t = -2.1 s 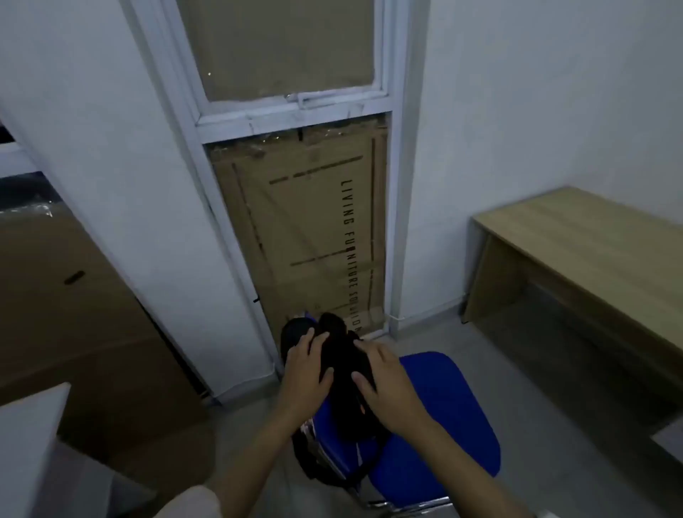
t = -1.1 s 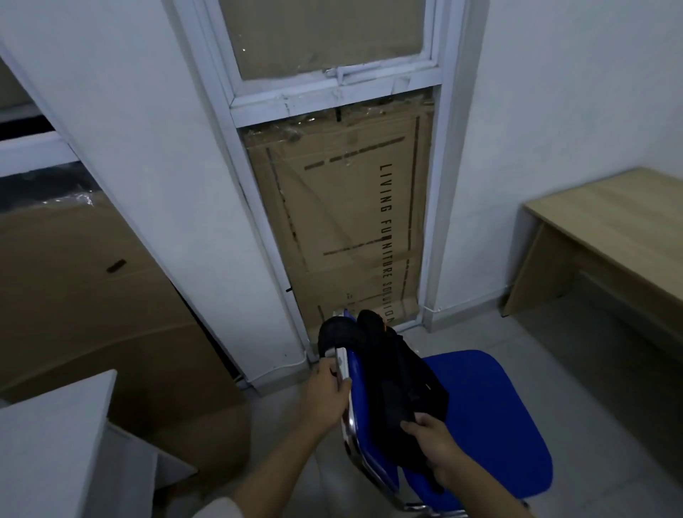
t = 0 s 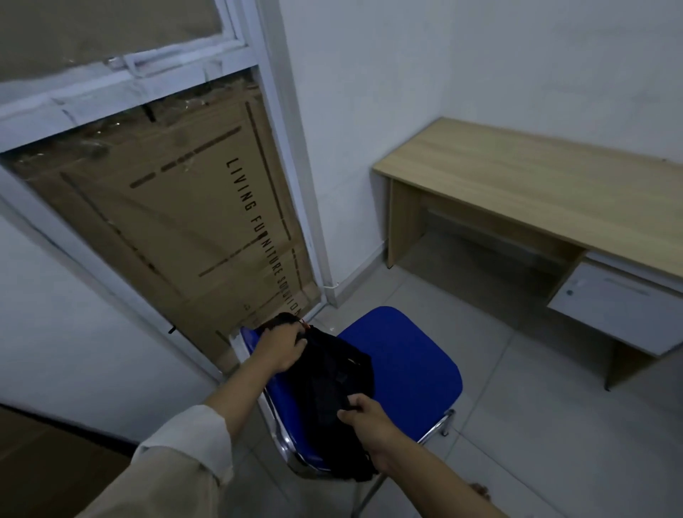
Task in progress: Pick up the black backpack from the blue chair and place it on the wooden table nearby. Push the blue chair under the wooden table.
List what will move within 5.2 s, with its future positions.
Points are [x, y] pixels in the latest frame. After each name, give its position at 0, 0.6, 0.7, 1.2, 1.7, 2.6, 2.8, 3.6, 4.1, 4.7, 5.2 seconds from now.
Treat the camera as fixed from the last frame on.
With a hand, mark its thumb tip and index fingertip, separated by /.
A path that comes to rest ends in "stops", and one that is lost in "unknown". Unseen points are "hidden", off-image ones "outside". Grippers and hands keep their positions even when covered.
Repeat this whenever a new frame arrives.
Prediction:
black backpack: [329, 393] [328, 401] [331, 404] [394, 324] [567, 265] [663, 122] [646, 108] [542, 116] [460, 116] [447, 129] [448, 133]
left hand: [305, 338]/[302, 331] [334, 373]/[327, 368] [334, 368]/[331, 365] [412, 254]/[415, 251] [615, 150]/[623, 141] outside outside [511, 94]/[514, 88] [446, 84]/[442, 89] [435, 95]/[434, 88] [443, 139]/[445, 136]
right hand: [341, 412]/[334, 409] [327, 447]/[325, 422] [328, 450]/[327, 428] [442, 389]/[440, 380] [590, 296]/[616, 280] outside outside [588, 92]/[581, 97] [493, 99]/[485, 99] [488, 108]/[508, 104] [448, 141]/[460, 130]

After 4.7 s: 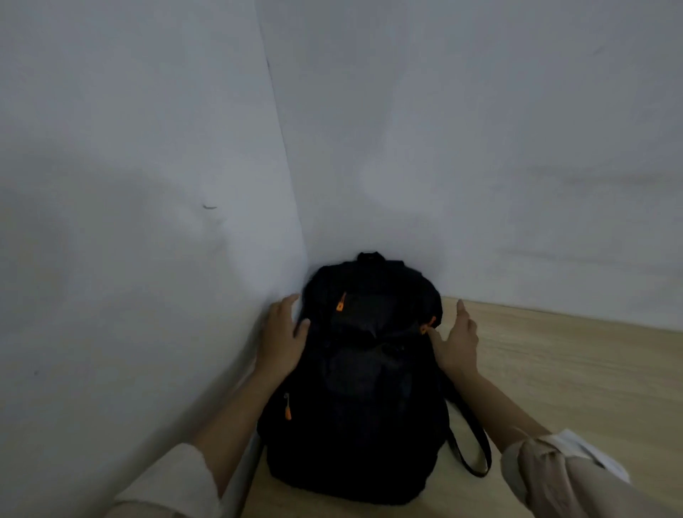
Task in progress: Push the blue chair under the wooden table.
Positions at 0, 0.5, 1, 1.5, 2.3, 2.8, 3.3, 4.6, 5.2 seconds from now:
left hand: [303, 322]/[295, 297] [365, 437]/[360, 400] [357, 446]/[348, 410] outside/[460, 499] outside outside unknown
right hand: [430, 329]/[461, 306] [377, 439]/[390, 391] [414, 464]/[422, 419] outside/[647, 510] outside outside unknown

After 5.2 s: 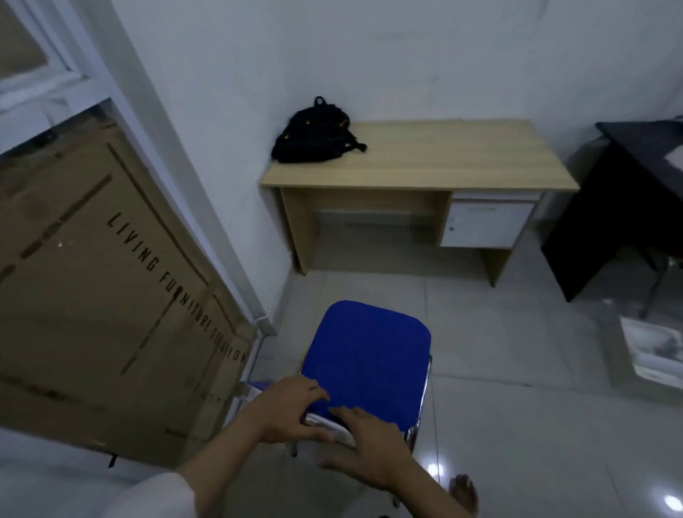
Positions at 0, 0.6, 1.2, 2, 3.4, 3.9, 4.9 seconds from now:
blue chair: [361, 374] [365, 357] [378, 320] [383, 264] [393, 207] [396, 189] [396, 166]
left hand: [335, 431]/[328, 404] [324, 395]/[336, 388] [365, 331]/[370, 325] [377, 251]/[378, 248] [391, 177]/[391, 177] [407, 168]/[399, 164] [403, 169]/[402, 152]
right hand: [317, 455]/[326, 407] [367, 412]/[356, 392] [406, 337]/[395, 325] [411, 254]/[405, 249] [416, 179]/[410, 176] [404, 167]/[407, 164] [399, 166]/[403, 157]

